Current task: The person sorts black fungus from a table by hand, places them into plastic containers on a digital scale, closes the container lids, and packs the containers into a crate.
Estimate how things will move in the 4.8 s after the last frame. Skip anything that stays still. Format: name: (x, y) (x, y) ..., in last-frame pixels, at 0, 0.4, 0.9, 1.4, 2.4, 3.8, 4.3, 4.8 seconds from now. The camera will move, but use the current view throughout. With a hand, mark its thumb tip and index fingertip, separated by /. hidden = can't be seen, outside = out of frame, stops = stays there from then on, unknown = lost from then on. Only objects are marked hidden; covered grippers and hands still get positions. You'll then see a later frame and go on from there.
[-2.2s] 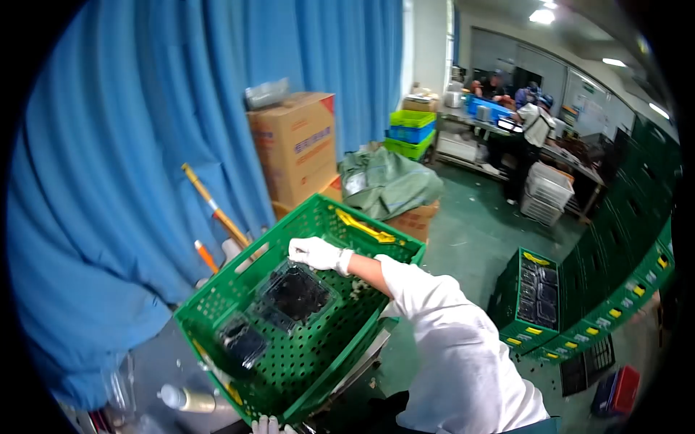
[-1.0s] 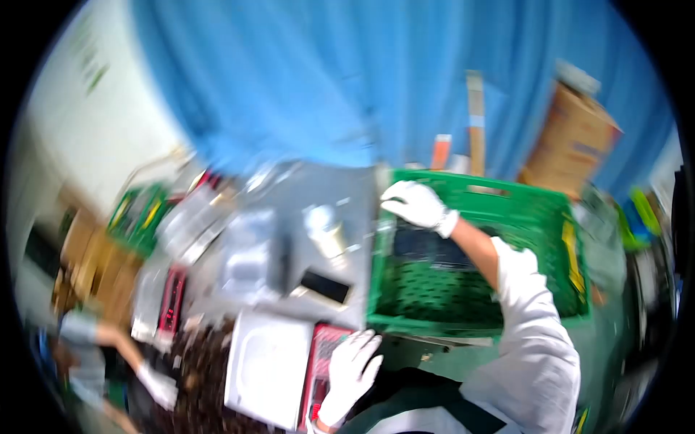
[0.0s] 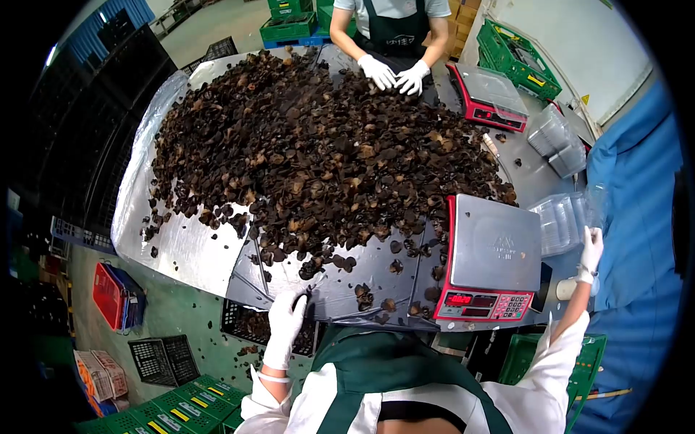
clear plastic clamshell container: (586, 213) (511, 248) stops
left hand: (305, 299)/(303, 293) (300, 273)/(294, 264) (313, 299)/(310, 290) (324, 271)/(318, 262) (226, 311)/(223, 312) (345, 280)/(344, 274) (250, 269)/(239, 246) (313, 195)/(294, 174)
right hand: (585, 229)/(586, 237) (499, 293)/(507, 283) (340, 266)/(338, 257) (357, 308)/(356, 283) (317, 290)/(306, 285) (382, 313)/(382, 297) (356, 243)/(359, 213) (325, 193)/(324, 146)

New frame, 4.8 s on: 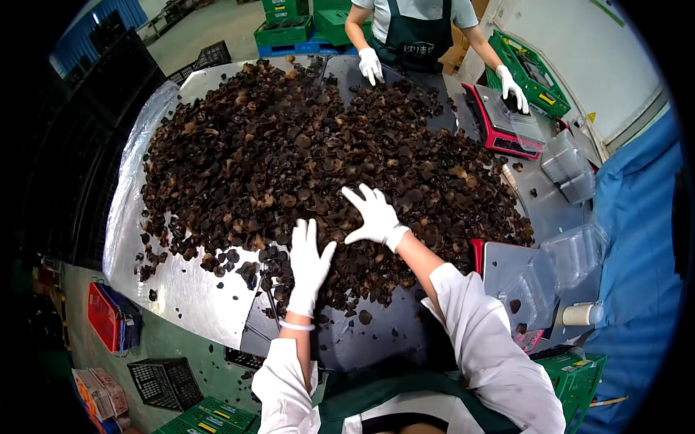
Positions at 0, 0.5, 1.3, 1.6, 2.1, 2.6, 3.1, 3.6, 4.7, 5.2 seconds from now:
left hand: (333, 244)/(311, 220) (364, 271)/(359, 251) (306, 279)/(288, 266) (362, 244)/(346, 224) (388, 202)/(376, 177) (265, 259)/(262, 250) (319, 203)/(308, 188) (387, 168)/(383, 152) (409, 220)/(403, 192) (295, 199)/(282, 188)
right hand: (347, 244)/(344, 188) (376, 276)/(369, 247) (435, 251)/(452, 236) (398, 240)/(413, 219) (413, 214)/(428, 191) (500, 177)/(508, 170) (466, 180)/(477, 178) (409, 159)/(408, 153) (421, 209)/(422, 196) (463, 153)/(471, 153)

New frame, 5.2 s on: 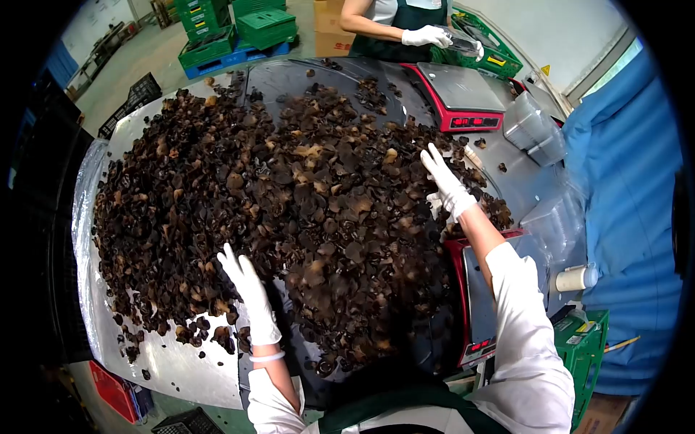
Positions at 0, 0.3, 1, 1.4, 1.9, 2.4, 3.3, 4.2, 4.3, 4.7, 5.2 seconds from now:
left hand: (241, 256)/(225, 244) (258, 214)/(234, 202) (338, 238)/(333, 214) (353, 298)/(350, 270) (370, 362)/(361, 342) (357, 339)/(358, 310) (358, 387)/(359, 374) (365, 393)/(366, 381) (361, 393)/(359, 381) (362, 395)/(359, 380) (371, 412)/(377, 396)
right hand: (420, 154)/(428, 147) (349, 158)/(370, 138) (372, 232)/(363, 193) (386, 311)/(378, 270) (403, 359)/(390, 333) (377, 334)/(370, 308) (407, 373)/(388, 368) (406, 379)/(406, 361) (407, 379)/(410, 359) (388, 357)/(396, 352) (383, 416)/(382, 405)

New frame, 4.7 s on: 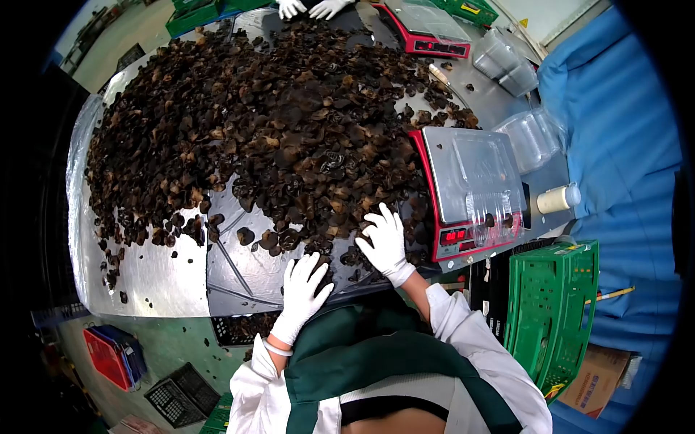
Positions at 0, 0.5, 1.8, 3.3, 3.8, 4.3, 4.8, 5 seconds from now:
handful of black fungus: hidden hidden (319, 273) (305, 249) (371, 220) (502, 190) (516, 187) (516, 187)
handful of black fungus: hidden hidden hidden (377, 237) (450, 219) (533, 196) (517, 174) (504, 171)
left hand: (330, 287)/(325, 265) (336, 296)/(344, 280) (287, 297)/(293, 289) (272, 236)/(300, 228) (327, 200)/(367, 200) (489, 185)/(479, 175) (508, 176)/(501, 157) (475, 167)/(472, 158)
right hand: (356, 242)/(365, 237) (349, 299)/(346, 284) (343, 285)/(334, 260) (387, 212)/(365, 209) (467, 194)/(448, 186) (549, 185)/(537, 173) (528, 152)/(513, 147) (520, 147)/(494, 146)

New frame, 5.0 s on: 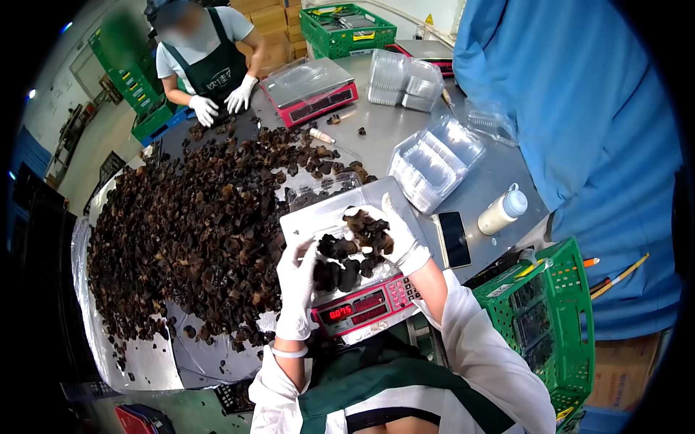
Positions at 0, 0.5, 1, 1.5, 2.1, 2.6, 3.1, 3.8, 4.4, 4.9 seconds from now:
handful of black fungus: (370, 232) (377, 217) (389, 215) (390, 218) (356, 256) (361, 257) hidden hidden hidden hidden
handful of brown-black fungus: hidden hidden hidden hidden hidden hidden hidden hidden (259, 330) (268, 317)
left hand: (315, 249)/(313, 239) (331, 255)/(331, 249) (361, 255)/(371, 242) (334, 246)/(336, 237) (290, 267)/(290, 256) (249, 311)/(246, 299) (196, 396)/(190, 391) (212, 363)/(207, 357) (238, 342)/(235, 333) (211, 329)/(220, 325)
right hand: (388, 193)/(349, 209) (404, 184)/(362, 193) (419, 189)/(380, 191) (421, 191)/(381, 194) (353, 228)/(335, 247) (374, 245)/(372, 233) (361, 247)/(355, 226) (299, 349)/(287, 335) (256, 343)/(250, 329) (263, 299)/(241, 301)

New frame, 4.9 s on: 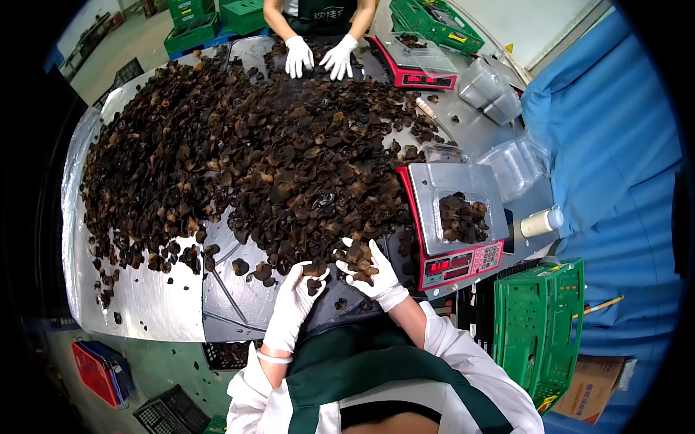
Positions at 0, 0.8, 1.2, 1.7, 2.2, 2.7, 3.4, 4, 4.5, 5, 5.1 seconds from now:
small clump of black fungus: (315, 275) (387, 238) (446, 220) (473, 218) (473, 218) hidden hidden hidden hidden hidden hidden
handful of brown-black fungus: (358, 261) (423, 241) (496, 211) (483, 214) (483, 214) hidden hidden hidden hidden hidden hidden
left hand: (295, 266)/(310, 262) (365, 235)/(381, 230) (429, 212)/(440, 212) (462, 230)/(472, 201) (362, 277)/(355, 263) (324, 305)/(320, 301) (305, 311)/(303, 307) (255, 276)/(250, 274) (261, 310)/(257, 305) (255, 317)/(252, 319) (258, 325)/(253, 327)
right hand: (374, 239)/(345, 237) (452, 222)/(426, 210) (525, 196)/(505, 188) (527, 196)/(507, 191) (515, 211)/(510, 204) (486, 221)/(483, 210) (346, 287)/(338, 280) (377, 286)/(376, 274) (280, 275)/(272, 266) (493, 214)/(495, 211) (487, 223)/(493, 217)

